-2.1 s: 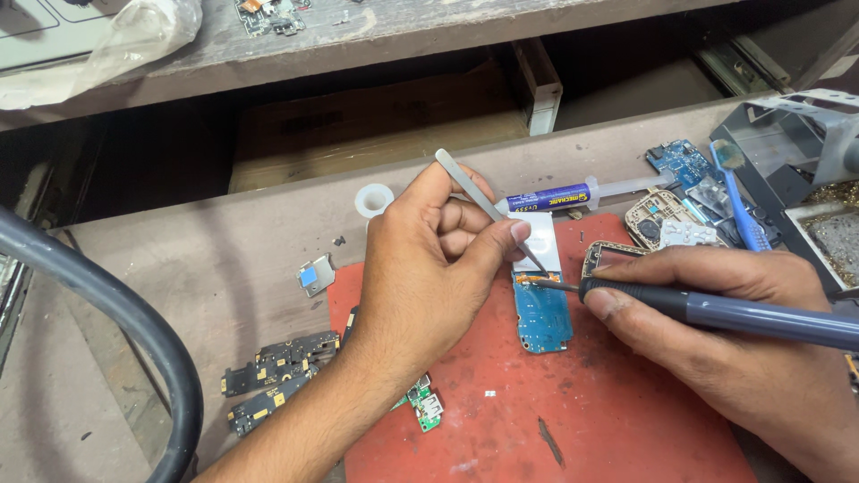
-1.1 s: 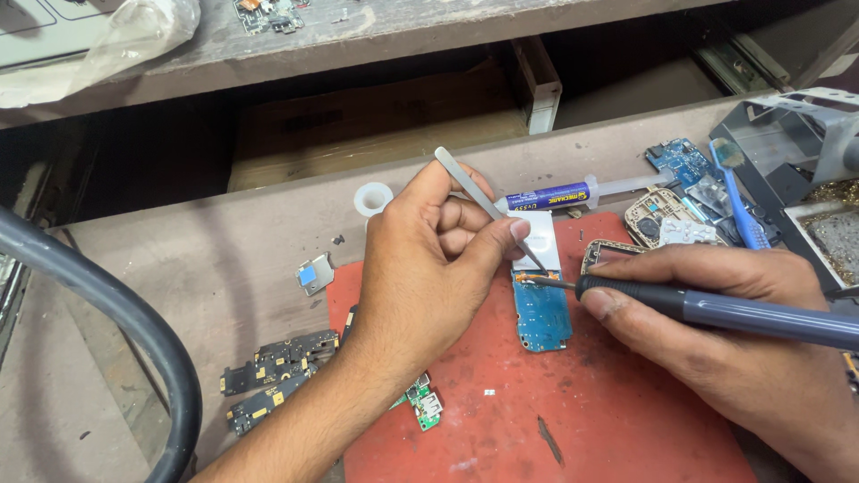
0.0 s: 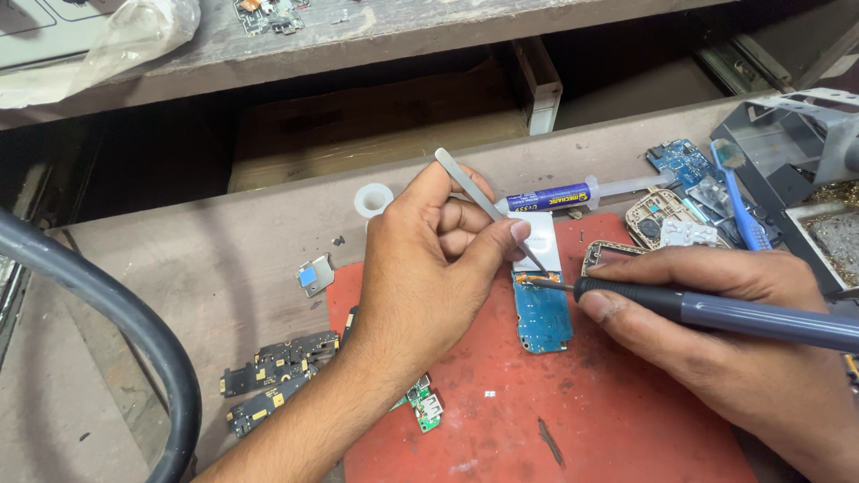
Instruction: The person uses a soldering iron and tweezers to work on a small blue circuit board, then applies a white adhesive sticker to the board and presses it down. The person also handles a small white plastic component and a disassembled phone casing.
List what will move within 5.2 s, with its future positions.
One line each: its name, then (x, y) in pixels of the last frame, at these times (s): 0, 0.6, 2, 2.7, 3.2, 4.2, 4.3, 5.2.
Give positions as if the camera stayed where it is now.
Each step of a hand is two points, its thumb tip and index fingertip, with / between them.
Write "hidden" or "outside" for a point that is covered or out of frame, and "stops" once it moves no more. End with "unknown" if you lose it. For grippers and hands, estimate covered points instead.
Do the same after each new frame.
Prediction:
metal tweezers: (490, 207) (490, 207) (489, 207) (488, 207) (489, 207) (489, 208) (488, 206) (510, 182)
blue-handled soldering iron: (685, 307) (687, 310) (684, 310) (686, 310) (690, 308) (691, 310) (687, 306) (814, 236)
left hand: (517, 224)/(492, 201) (519, 226)/(495, 202) (515, 227)/(491, 202) (516, 224)/(492, 200) (516, 227)/(492, 203) (516, 225)/(491, 201) (515, 224)/(491, 200) (540, 201)/(517, 181)
right hand: (605, 307)/(599, 278) (604, 310)/(601, 279) (603, 308)/(591, 278) (603, 308)/(593, 279) (607, 306)/(604, 276) (603, 309)/(600, 278) (605, 305)/(603, 275) (811, 202)/(756, 223)

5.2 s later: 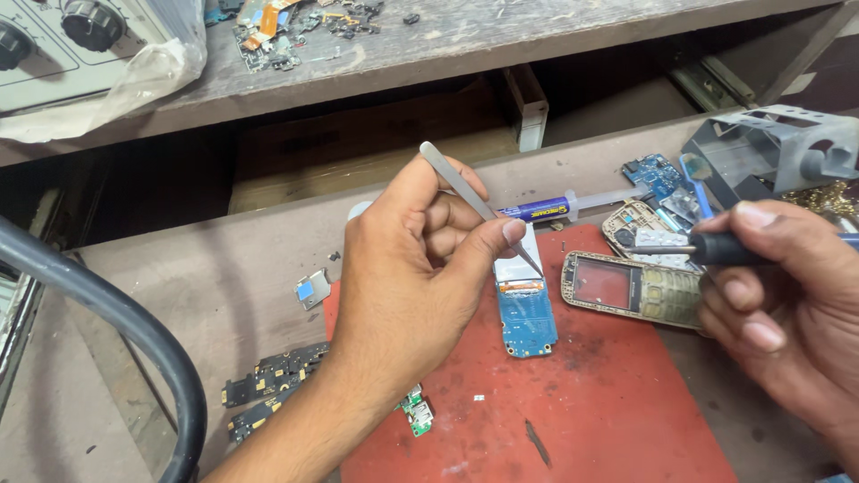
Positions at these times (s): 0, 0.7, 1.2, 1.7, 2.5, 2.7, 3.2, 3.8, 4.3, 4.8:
metal tweezers: (481, 207) (795, 89) (837, 103) (833, 102) (836, 113) (843, 110) (839, 108) stops
blue-handled soldering iron: (765, 247) outside outside outside outside outside outside outside outside outside
left hand: (509, 223)/(487, 206) (797, 128)/(788, 98) (790, 117)/(783, 120) (758, 123)/(780, 118) (761, 139)/(804, 124) (761, 137)/(813, 123) (756, 136)/(810, 119) (766, 139)/(809, 126) stops
right hand: (761, 216)/(714, 236) outside outside (853, 189)/(856, 160) outside outside (857, 196)/outside outside outside outside

